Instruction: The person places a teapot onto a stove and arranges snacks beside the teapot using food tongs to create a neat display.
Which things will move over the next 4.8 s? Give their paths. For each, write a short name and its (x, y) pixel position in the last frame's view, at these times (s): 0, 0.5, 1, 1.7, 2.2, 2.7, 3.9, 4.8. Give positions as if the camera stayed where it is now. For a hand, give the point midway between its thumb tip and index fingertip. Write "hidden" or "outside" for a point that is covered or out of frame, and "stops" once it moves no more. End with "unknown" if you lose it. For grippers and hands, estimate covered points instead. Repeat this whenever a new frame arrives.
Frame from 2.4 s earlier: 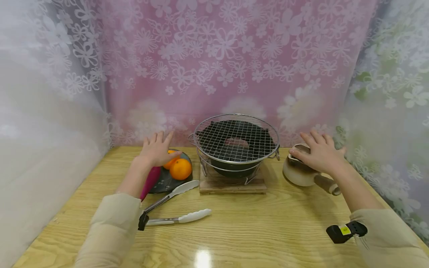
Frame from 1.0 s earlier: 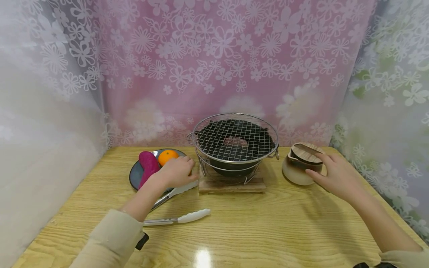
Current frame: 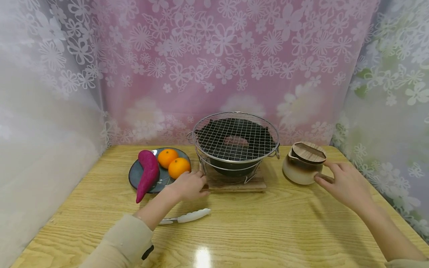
right hand: (322, 171) (325, 176) (328, 179) (326, 183) (328, 186) (328, 184) (327, 183) (327, 180)

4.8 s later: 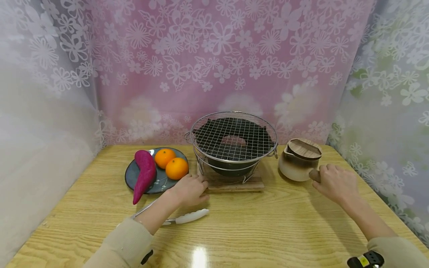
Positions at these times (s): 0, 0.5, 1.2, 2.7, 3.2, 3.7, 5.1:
ceramic teapot with wooden lid: (300, 160) (303, 157) (306, 151) (308, 138) (311, 133) (311, 126) (300, 112)
right hand: (324, 179) (329, 176) (332, 173) (333, 159) (337, 155) (339, 148) (328, 131)

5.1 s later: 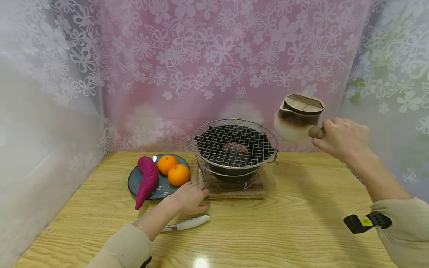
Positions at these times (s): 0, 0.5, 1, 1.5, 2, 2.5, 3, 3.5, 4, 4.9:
ceramic teapot with wooden lid: (298, 118) (294, 115) (287, 112) (279, 112) (270, 113) (260, 115) (255, 117) stops
right hand: (327, 137) (323, 132) (317, 130) (308, 128) (299, 127) (287, 128) (281, 129) (280, 129) (280, 129) (277, 128)

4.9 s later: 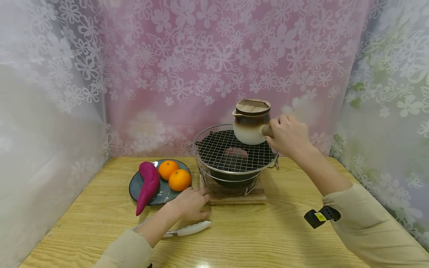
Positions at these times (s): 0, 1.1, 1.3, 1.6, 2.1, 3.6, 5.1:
metal tongs with white tips: (174, 233) (174, 233) (174, 233) (174, 233) (174, 233) (176, 232) (173, 223)
left hand: (213, 206) (209, 201) (203, 201) (192, 209) (185, 217) (182, 219) (175, 208)
right hand: (276, 132) (291, 144) (292, 157) (283, 174) (268, 192) (257, 203) (258, 203)

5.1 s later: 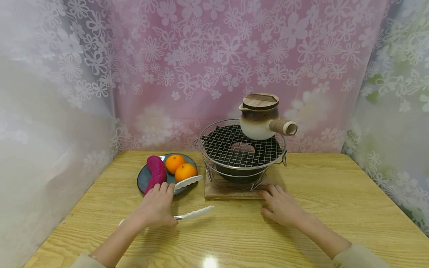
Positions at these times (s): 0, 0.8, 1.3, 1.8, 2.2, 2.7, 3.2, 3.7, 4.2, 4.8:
metal tongs with white tips: (178, 217) (174, 201) (173, 196) (171, 197) (170, 197) (169, 197) (168, 197) (166, 198) (165, 192) (162, 179)
orange: (186, 173) (186, 173) (186, 173) (186, 173) (186, 173) (186, 173) (185, 176) (185, 176) (185, 168) (183, 154)
left hand: (180, 203) (174, 190) (173, 185) (170, 186) (170, 188) (170, 189) (169, 191) (167, 187) (164, 181) (162, 169)

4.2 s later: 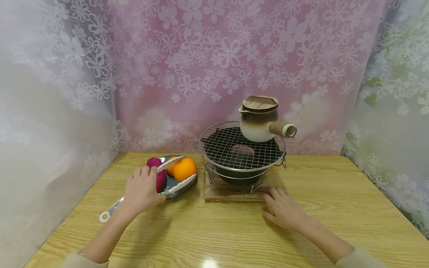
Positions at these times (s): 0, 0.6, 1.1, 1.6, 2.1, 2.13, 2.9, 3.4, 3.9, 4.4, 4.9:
metal tongs with white tips: (165, 194) (162, 181) (167, 174) (175, 170) (180, 169) (181, 169) (189, 169) (198, 167) (206, 170) (212, 169) (219, 169)
orange: (185, 170) (184, 155) (190, 148) (199, 145) (205, 143) (205, 143) (214, 145) (223, 143) (232, 145) (238, 146) (244, 147)
left hand: (165, 182) (162, 170) (168, 163) (177, 158) (182, 155) (182, 155) (190, 156) (199, 155) (207, 156) (213, 157) (219, 156)

